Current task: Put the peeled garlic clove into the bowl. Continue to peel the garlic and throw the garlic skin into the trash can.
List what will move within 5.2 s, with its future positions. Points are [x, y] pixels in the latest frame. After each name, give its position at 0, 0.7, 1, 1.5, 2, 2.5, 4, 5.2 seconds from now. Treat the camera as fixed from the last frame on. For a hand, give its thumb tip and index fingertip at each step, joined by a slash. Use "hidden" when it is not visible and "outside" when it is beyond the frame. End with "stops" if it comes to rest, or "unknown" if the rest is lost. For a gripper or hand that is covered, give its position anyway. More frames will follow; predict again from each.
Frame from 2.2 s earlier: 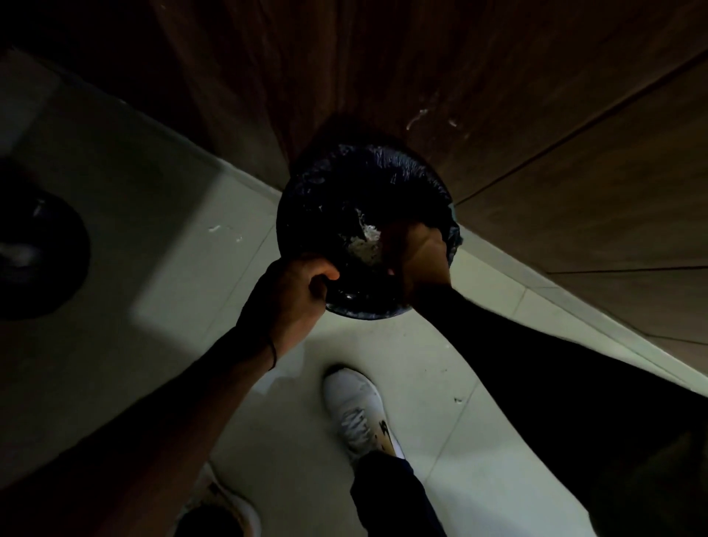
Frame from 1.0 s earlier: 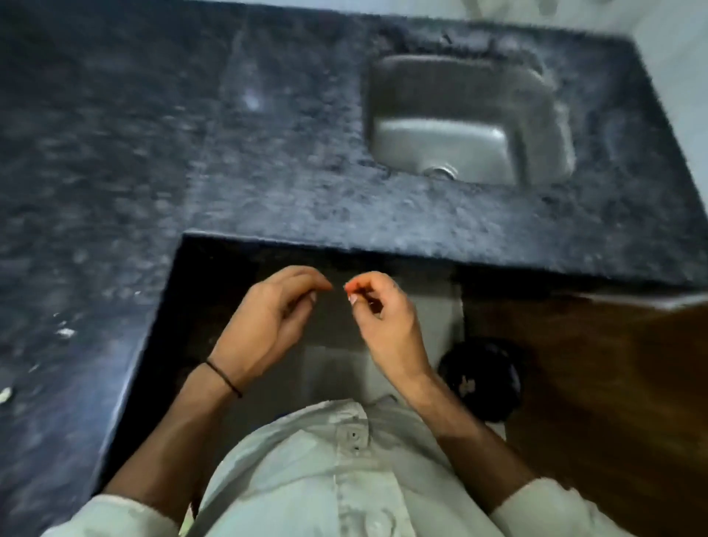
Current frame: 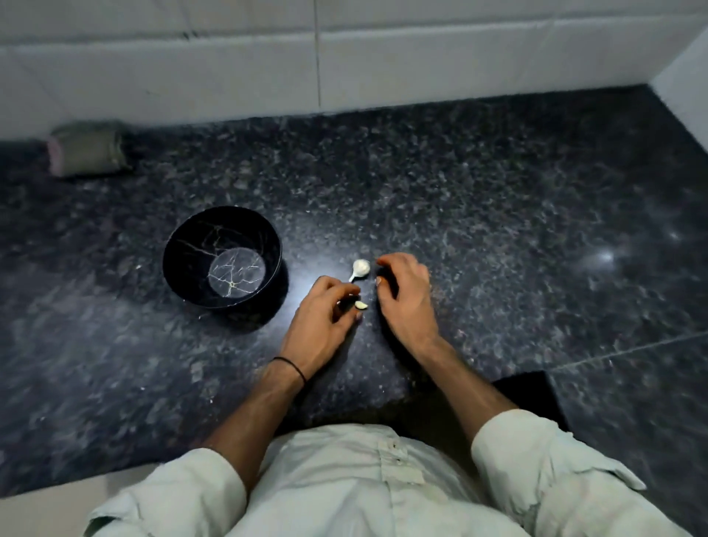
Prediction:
white garlic bulb: [361, 268] [361, 268] [361, 268] [359, 270] [367, 262] [370, 244] [361, 263] [356, 267]
left hand: [357, 311]/[359, 294] [296, 267]/[299, 264] [247, 268]/[252, 255] [322, 284]/[332, 270] [360, 272]/[361, 254] [373, 260]/[365, 234] [362, 272]/[367, 253] [356, 273]/[360, 260]
right hand: [385, 282]/[379, 265] [382, 284]/[376, 260] [376, 284]/[374, 260] [359, 273]/[352, 261] [377, 250]/[366, 260] [387, 241]/[378, 238] [371, 262]/[373, 255] [398, 263]/[391, 268]

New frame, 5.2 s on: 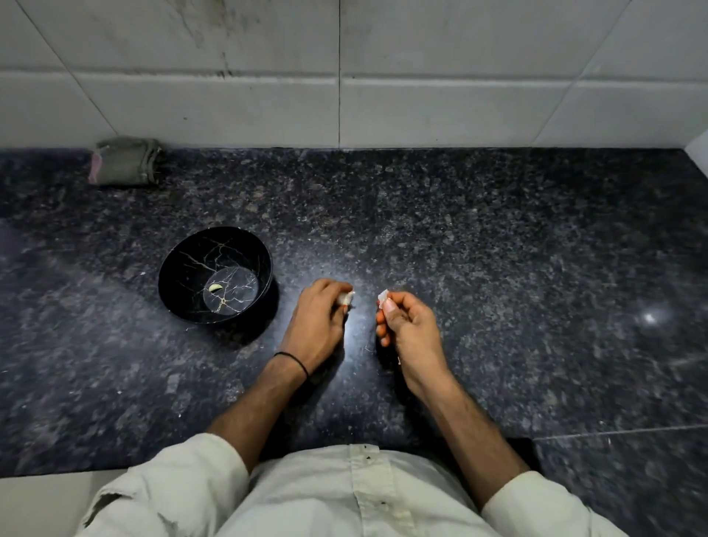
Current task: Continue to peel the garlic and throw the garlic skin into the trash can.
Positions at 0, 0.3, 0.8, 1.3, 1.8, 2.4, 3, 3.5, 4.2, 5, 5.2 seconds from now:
small garlic clove: [384, 298] [392, 303] [400, 317] [405, 332] [403, 336] [395, 339] [391, 335] stops
left hand: [344, 305]/[350, 292] [347, 310]/[351, 283] [392, 325]/[394, 322] [400, 331]/[402, 335] [396, 331]/[398, 333] [393, 334]/[393, 334] [382, 339]/[390, 332] [386, 340]/[391, 335] [385, 338]/[390, 330] [381, 335]/[391, 331] [380, 334]/[390, 330]
right hand: [384, 301]/[376, 305] [390, 305]/[388, 307] [402, 318]/[399, 322] [411, 331]/[417, 341] [409, 331]/[414, 339] [408, 325]/[424, 348] [398, 333]/[393, 336] [395, 333]/[395, 336] [395, 337]/[396, 339] [402, 330]/[398, 332] [401, 330]/[395, 333]

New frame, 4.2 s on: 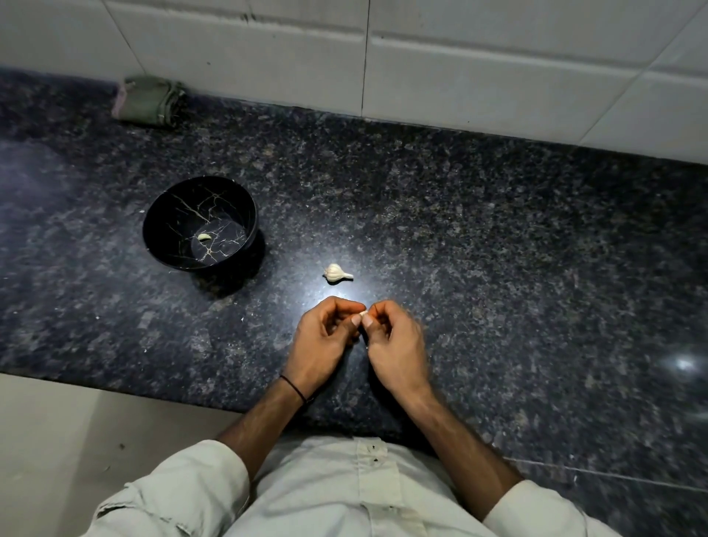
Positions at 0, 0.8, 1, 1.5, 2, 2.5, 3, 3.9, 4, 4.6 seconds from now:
left hand: [358, 319]/[363, 312] [353, 314]/[364, 313] [352, 314]/[364, 312] [347, 310]/[360, 311] [345, 311]/[357, 308] [343, 310]/[353, 304] [347, 309]/[356, 306] [350, 313]/[356, 308] [351, 313]/[356, 307] [357, 314]/[363, 309]
right hand: [368, 320]/[368, 322] [375, 314]/[371, 315] [373, 314]/[368, 316] [365, 311]/[367, 315] [369, 308]/[366, 310] [371, 306]/[365, 309] [357, 309]/[363, 310] [366, 310]/[364, 312] stops

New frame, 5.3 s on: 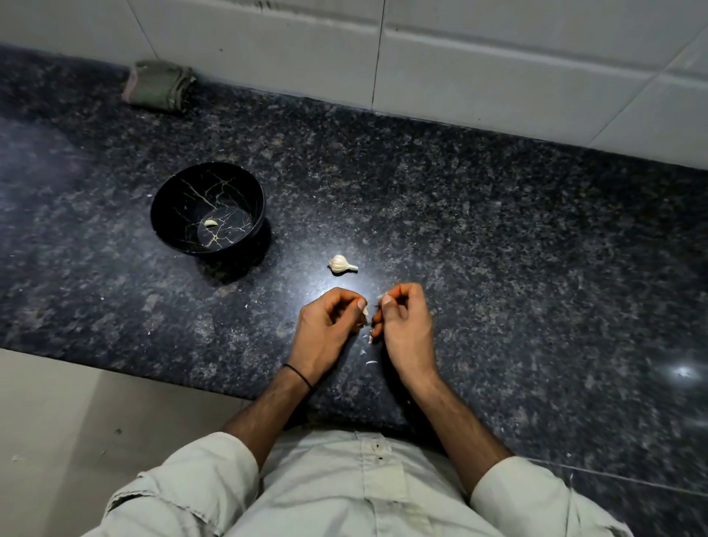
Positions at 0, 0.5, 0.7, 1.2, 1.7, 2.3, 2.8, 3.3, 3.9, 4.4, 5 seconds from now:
small garlic clove: [364, 311] [364, 303] [363, 304] [361, 305] [363, 303] [365, 309] [363, 301] [356, 298] [369, 305] stops
left hand: [359, 304]/[363, 307] [357, 296]/[358, 307] [354, 299]/[357, 306] [355, 300]/[349, 307] [356, 299]/[356, 305] [361, 302]/[362, 307] [355, 297]/[361, 300] [350, 292]/[352, 302] [356, 307]/[364, 301] [373, 308]/[371, 302] [363, 303]/[366, 305]
right hand: [387, 300]/[389, 298] [373, 304]/[370, 305] [372, 304]/[371, 306] [371, 301]/[373, 304] [372, 291]/[374, 304] [390, 285]/[381, 305] [367, 311]/[364, 298] [373, 303]/[365, 308] [377, 302]/[371, 294] [375, 296]/[373, 301] [377, 298]/[374, 301]

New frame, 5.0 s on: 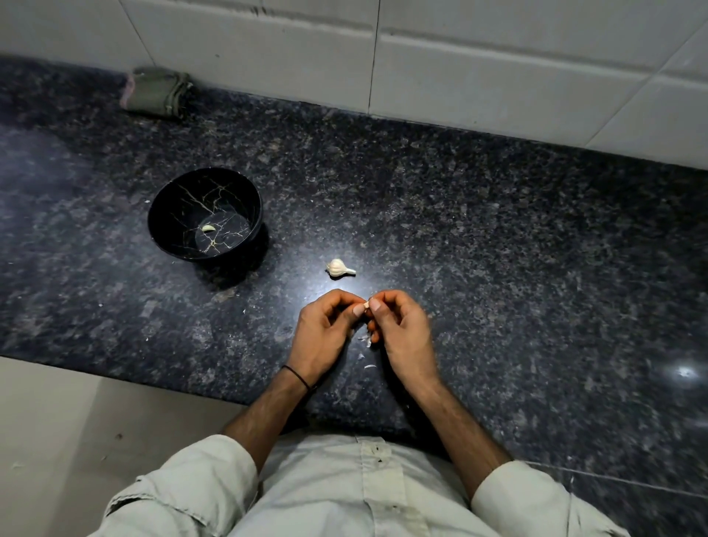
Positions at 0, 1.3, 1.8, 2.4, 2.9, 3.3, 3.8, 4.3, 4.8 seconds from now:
left hand: [361, 307]/[364, 309] [356, 307]/[359, 314] [353, 301]/[357, 315] [359, 302]/[363, 302] [353, 299]/[352, 314] [333, 287]/[342, 305] [335, 288]/[346, 304] [336, 288]/[348, 304] [346, 293]/[361, 291]
right hand: [375, 302]/[372, 305] [371, 311]/[369, 311] [383, 301]/[369, 303] [371, 303]/[369, 312] [357, 304]/[367, 325] [365, 297]/[360, 303] [378, 290]/[385, 312] [367, 286]/[375, 321] [369, 282]/[382, 325]

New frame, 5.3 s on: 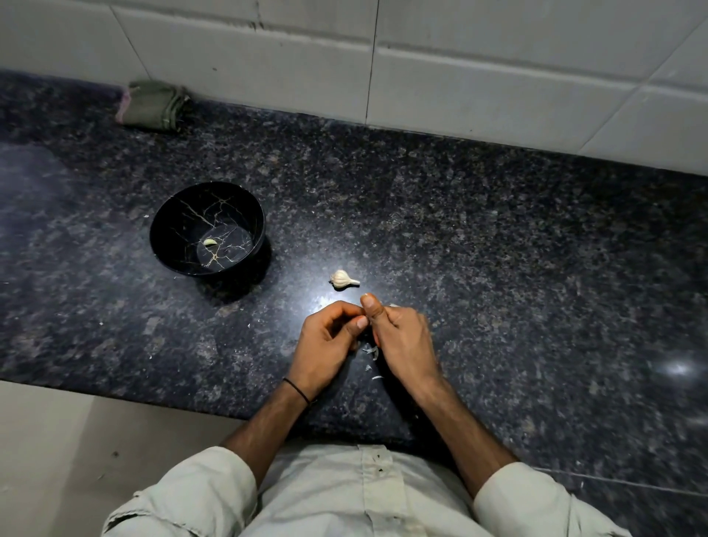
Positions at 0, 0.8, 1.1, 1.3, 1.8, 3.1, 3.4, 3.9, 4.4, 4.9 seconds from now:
small garlic clove: hidden [364, 312] [362, 310] [362, 312] [375, 310] [377, 316] [372, 317] [359, 310] [311, 308] [310, 310]
left hand: [363, 319]/[366, 319] [358, 312]/[362, 323] [355, 311]/[361, 326] [357, 313]/[362, 326] [364, 324]/[363, 318] [370, 325]/[366, 321] [362, 317]/[370, 313] [354, 314]/[358, 313] [302, 315]/[310, 306] [322, 337]/[332, 332]
right hand: [365, 295]/[381, 341] [372, 311]/[365, 312] [373, 314]/[366, 309] [370, 313]/[362, 307] [379, 311]/[376, 312] [382, 318]/[374, 307] [380, 319]/[377, 316] [386, 316]/[377, 317] [382, 316]/[374, 296] [397, 385]/[377, 368]

